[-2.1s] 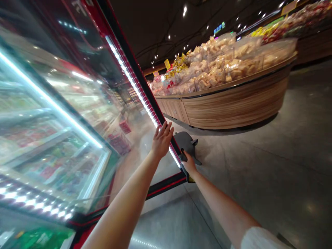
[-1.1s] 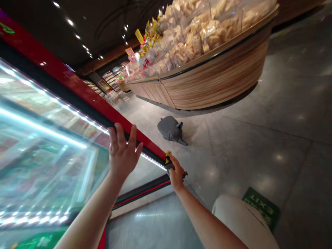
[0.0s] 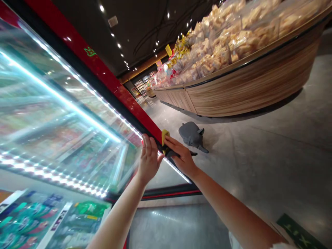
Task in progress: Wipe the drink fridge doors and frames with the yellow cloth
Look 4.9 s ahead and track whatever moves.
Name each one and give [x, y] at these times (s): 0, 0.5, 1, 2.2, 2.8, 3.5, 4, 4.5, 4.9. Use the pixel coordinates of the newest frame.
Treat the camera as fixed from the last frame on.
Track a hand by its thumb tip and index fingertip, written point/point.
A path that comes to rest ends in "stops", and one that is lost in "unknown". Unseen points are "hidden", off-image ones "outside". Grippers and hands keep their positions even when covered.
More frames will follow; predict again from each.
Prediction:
yellow and grey cloth: [167, 143] [136, 110] [72, 58] outside hidden hidden hidden hidden hidden
red-framed glass fridge door: [73, 124] [32, 113] outside [7, 157] outside hidden hidden outside outside
left hand: [164, 153]/[152, 139] [157, 145]/[142, 132] [147, 136]/[121, 121] unknown
right hand: [173, 156]/[164, 142] [145, 122]/[130, 107] [82, 77]/[53, 47] [103, 244]/[105, 227] unknown

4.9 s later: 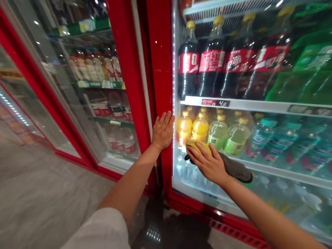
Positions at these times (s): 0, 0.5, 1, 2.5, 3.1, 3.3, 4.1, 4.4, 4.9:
yellow and grey cloth: [205, 152] [203, 153] [208, 164] [185, 172] [184, 178] [185, 185] [199, 201] [196, 200] [193, 195]
left hand: [171, 128]/[174, 117] [171, 144]/[175, 132] [173, 178]/[169, 168] [170, 197]/[174, 184] [168, 202]/[172, 186] [166, 206]/[170, 189] [166, 208]/[171, 191] [165, 203]/[170, 187] [168, 204]/[175, 189]
right hand: [198, 160]/[186, 152] [191, 161]/[184, 152] [199, 169]/[191, 161] [174, 177]/[166, 172] [176, 181]/[166, 176] [177, 190]/[169, 185] [192, 207]/[184, 204] [188, 205]/[181, 200] [185, 201]/[178, 195]

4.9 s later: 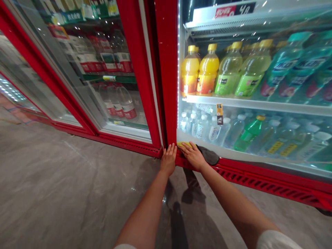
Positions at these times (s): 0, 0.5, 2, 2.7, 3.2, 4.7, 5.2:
yellow and grey cloth: [194, 149] [210, 145] [234, 158] [255, 157] [263, 161] [285, 164] [315, 168]
left hand: [170, 159]/[176, 147] [178, 155]/[185, 143] [197, 156]/[209, 145] [206, 156]/[220, 149] [220, 160]/[233, 155] [256, 165]/[274, 161] [284, 172]/[291, 170]
right hand: [187, 155]/[180, 151] [203, 153]/[194, 147] [226, 162]/[217, 157] [242, 163]/[232, 157] [252, 164]/[242, 158] [315, 153]/[321, 151] [325, 169]/[328, 162]

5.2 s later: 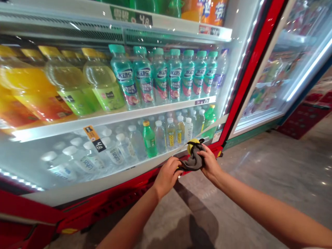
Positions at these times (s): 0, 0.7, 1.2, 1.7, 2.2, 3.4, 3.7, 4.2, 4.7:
yellow and grey cloth: [193, 155] [202, 146] [190, 146] [202, 141] [214, 138] [225, 120] [221, 136] [202, 148] [220, 126]
left hand: [181, 170]/[183, 166] [180, 164]/[184, 156] [173, 168]/[183, 161] [180, 165]/[188, 155] [188, 159]/[195, 151] [196, 151]/[203, 144] [194, 153]/[200, 146] [191, 156]/[197, 149] [196, 149]/[204, 142]
right hand: [196, 153]/[198, 146] [200, 149]/[201, 142] [192, 152]/[187, 149] [201, 149]/[197, 140] [209, 142]/[215, 134] [218, 128]/[227, 116] [217, 140]/[224, 131] [197, 151]/[203, 144] [215, 134]/[221, 123]

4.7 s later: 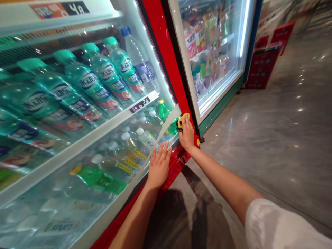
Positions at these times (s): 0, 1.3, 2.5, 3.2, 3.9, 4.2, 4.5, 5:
yellow and grey cloth: [183, 122] [169, 125] [159, 142] [125, 163] [127, 182] [110, 187] [120, 188] [97, 208]
left hand: [166, 162]/[171, 149] [158, 162]/[161, 146] [127, 189]/[124, 174] [110, 210]/[105, 197] [100, 224]/[89, 218] [87, 239]/[76, 230] outside/[72, 241] outside
right hand: [182, 132]/[182, 118] [171, 137]/[165, 122] [163, 148]/[149, 142] [126, 172]/[110, 171] [126, 196]/[115, 204] [111, 193]/[99, 197] [120, 199]/[106, 210] [97, 222]/[81, 235]

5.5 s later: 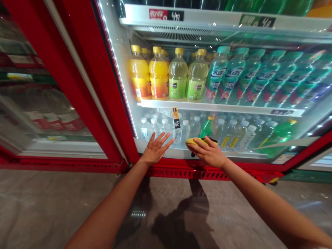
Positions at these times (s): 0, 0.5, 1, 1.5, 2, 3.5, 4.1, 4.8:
yellow and grey cloth: [197, 143] [183, 140] [176, 138] [162, 141] [152, 142] [127, 124] [127, 123] [134, 118]
left hand: [162, 149]/[174, 140] [159, 145]/[168, 134] [156, 148]/[162, 137] [144, 152]/[152, 141] [133, 153]/[136, 139] [114, 145]/[110, 129] [118, 142]/[112, 126] [125, 139]/[123, 124]
right hand: [197, 150]/[187, 150] [180, 148]/[170, 145] [176, 146]/[168, 144] [161, 149]/[151, 147] [150, 149]/[140, 147] [128, 136]/[119, 133] [128, 131]/[117, 129] [137, 130]/[126, 124]

